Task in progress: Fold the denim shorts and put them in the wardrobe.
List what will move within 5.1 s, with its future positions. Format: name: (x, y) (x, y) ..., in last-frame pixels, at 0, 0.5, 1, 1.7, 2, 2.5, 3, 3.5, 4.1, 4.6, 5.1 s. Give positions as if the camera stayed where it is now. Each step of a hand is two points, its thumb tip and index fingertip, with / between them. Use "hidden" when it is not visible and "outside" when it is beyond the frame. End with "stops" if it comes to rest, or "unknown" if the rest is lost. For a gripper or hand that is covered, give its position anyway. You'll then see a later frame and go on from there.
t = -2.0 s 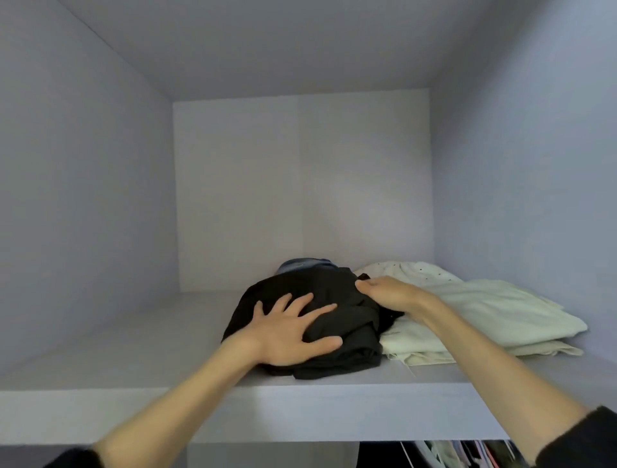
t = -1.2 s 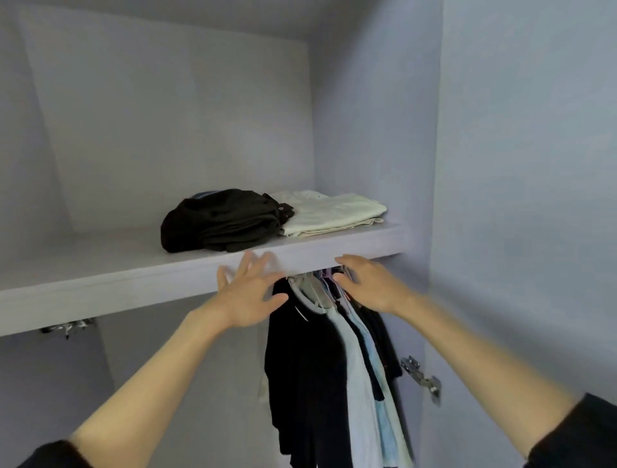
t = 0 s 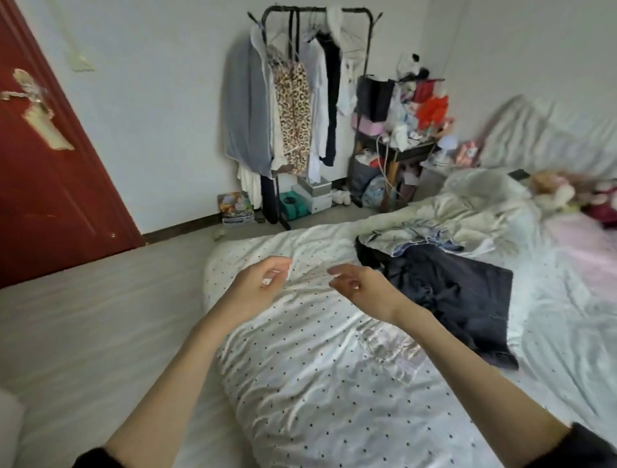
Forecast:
faded denim shorts: (410, 238) (410, 238) (401, 234) (408, 231) (436, 232) (474, 394) outside (515, 453) (504, 467) (520, 454) (523, 457)
left hand: (286, 270)/(297, 261) (360, 240)/(366, 242) (359, 244)/(364, 246) (387, 247)/(391, 233) (401, 219)/(403, 210) (488, 295)/(505, 290) (508, 423)/(500, 431) (497, 382)/(505, 384) (480, 398)/(468, 381) (505, 362)/(498, 361) (494, 417)/(490, 390)
right hand: (331, 281)/(326, 272) (399, 238)/(400, 238) (396, 249)/(399, 248) (421, 222)/(421, 221) (477, 225)/(477, 226) outside outside outside outside (608, 446)/(607, 447) outside

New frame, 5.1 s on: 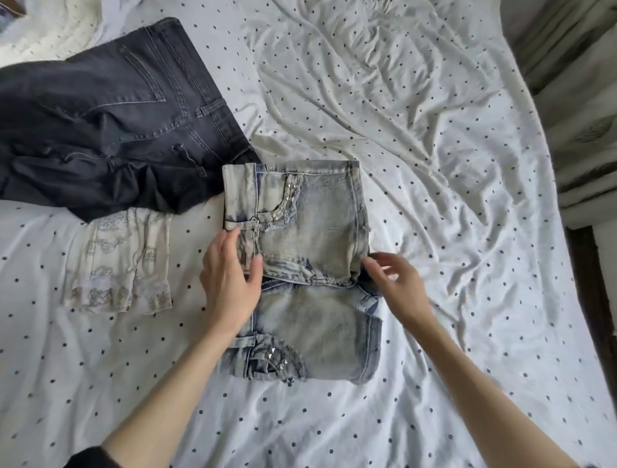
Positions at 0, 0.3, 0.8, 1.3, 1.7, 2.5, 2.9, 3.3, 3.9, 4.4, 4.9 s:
faded denim shorts: (299, 272) (300, 273) (301, 275) (301, 274) (303, 274) (302, 272) (299, 282) (306, 336) (303, 241) stops
left hand: (257, 254)/(237, 227) (274, 277)/(257, 245) (275, 279)/(257, 246) (275, 279)/(257, 246) (264, 291)/(251, 256) (240, 339)/(225, 317) (230, 375)/(231, 373) (230, 428)/(232, 421) (256, 229)/(251, 213) (283, 242)/(283, 210) (260, 303)/(267, 249)
right hand: (366, 257)/(365, 259) (360, 284)/(366, 261) (379, 262)/(375, 267) (379, 294)/(381, 294) (377, 275)/(375, 284) (356, 317)/(380, 308) (355, 379)/(356, 380) (388, 421)/(398, 431) (346, 208)/(345, 198) (309, 229)/(315, 200) (318, 289)/(306, 240)

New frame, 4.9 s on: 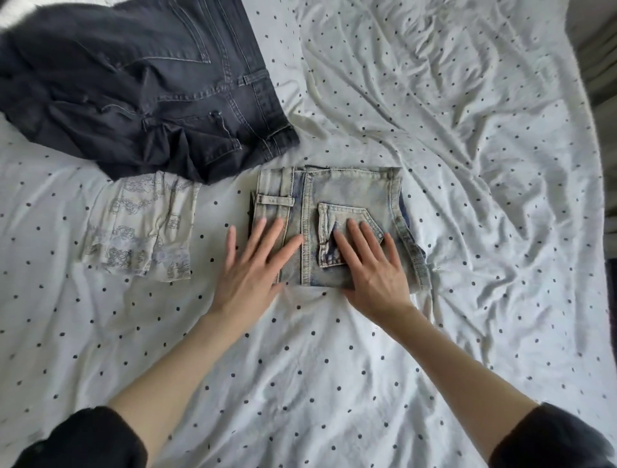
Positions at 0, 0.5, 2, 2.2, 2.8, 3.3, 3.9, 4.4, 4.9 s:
faded denim shorts: (333, 229) (332, 273) (385, 275) (375, 276) (368, 277) (353, 297) outside hidden hidden
left hand: (280, 288)/(295, 234) (284, 314)/(290, 276) (406, 279)/(430, 260) (396, 275)/(400, 247) (360, 279)/(335, 244) (318, 313)/(321, 307) outside unknown
right hand: (341, 282)/(336, 230) (330, 336)/(332, 284) (430, 289)/(429, 268) (405, 290)/(421, 264) (400, 280)/(398, 284) (380, 306)/(380, 309) unknown

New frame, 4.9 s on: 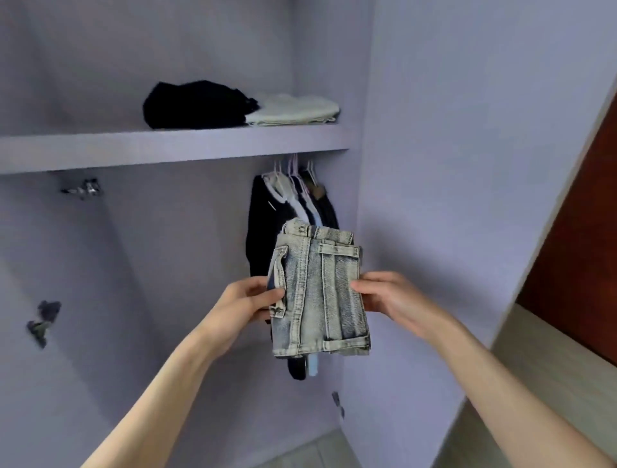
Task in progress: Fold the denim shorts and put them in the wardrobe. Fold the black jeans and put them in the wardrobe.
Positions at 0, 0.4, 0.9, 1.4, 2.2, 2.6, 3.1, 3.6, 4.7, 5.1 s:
faded denim shorts: (317, 289) (225, 135) (115, 77) (72, 104) (113, 108) (138, 107) (129, 96) (129, 96) hidden hidden
left hand: (283, 293)/(289, 292) (192, 137)/(197, 138) (73, 75)/(76, 78) (34, 96)/(34, 96) (113, 101)/(114, 95) (137, 101)/(151, 93) (133, 74)/(137, 64) (199, 84)/(208, 65) unknown
right hand: (345, 286)/(339, 290) (252, 128)/(247, 136) (137, 63)/(141, 70) (91, 72)/(96, 79) (163, 100)/(166, 98) (164, 103)/(166, 100) (166, 87)/(165, 87) (250, 98)/(250, 86) unknown

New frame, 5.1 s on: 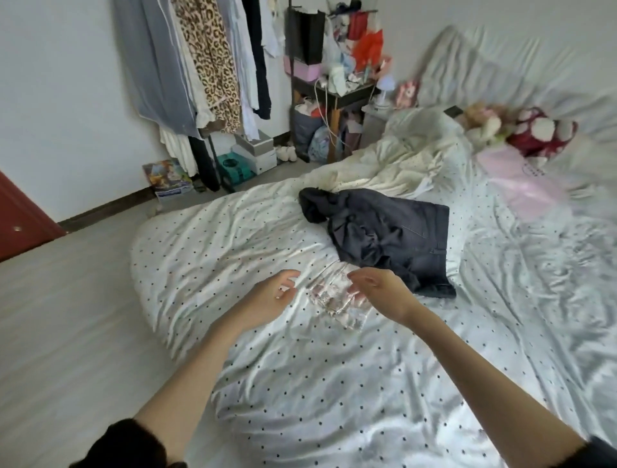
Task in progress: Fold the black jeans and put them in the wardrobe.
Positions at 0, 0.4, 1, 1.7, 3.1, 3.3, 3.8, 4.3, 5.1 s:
black jeans: (386, 236) (386, 236) (376, 236) (373, 225) (367, 386) (368, 377) (361, 355) (423, 377) (536, 453)
left hand: (296, 287)/(302, 272) (317, 236)/(323, 230) (349, 200)/(350, 188) (344, 198)/(345, 196) (322, 430)/(328, 436) (348, 398)/(355, 398) (413, 384)/(425, 359) (485, 425)/(492, 393) outside
right hand: (354, 278)/(345, 278) (369, 231)/(379, 218) (376, 210)/(380, 191) (386, 208)/(389, 197) outside (456, 465)/(450, 459) (469, 382)/(468, 391) (543, 442)/(551, 455) outside

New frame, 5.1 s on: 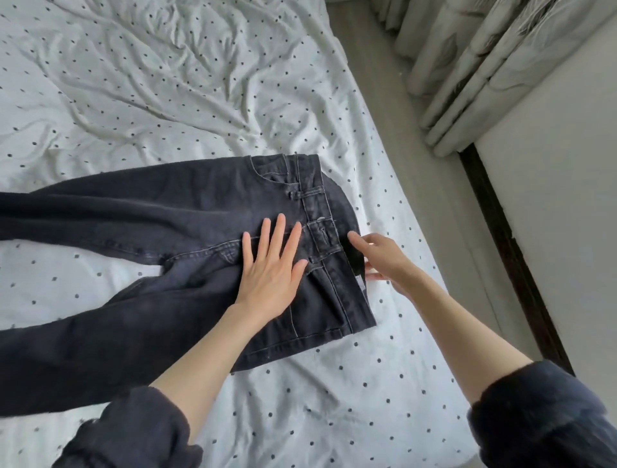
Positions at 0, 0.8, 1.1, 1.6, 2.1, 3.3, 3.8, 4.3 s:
black jeans: (188, 265) (233, 308) (219, 299) (224, 287) (217, 274) (93, 354) (47, 373) (2, 406)
left hand: (302, 258)/(293, 220) (361, 351)/(355, 306) (305, 310)/(302, 280) (303, 257)/(303, 225) (307, 248)/(311, 221) outside outside outside
right hand: (347, 233)/(352, 250) (422, 343)/(448, 353) (399, 299)/(406, 314) (351, 197)/(362, 196) (362, 198)/(367, 206) outside outside outside

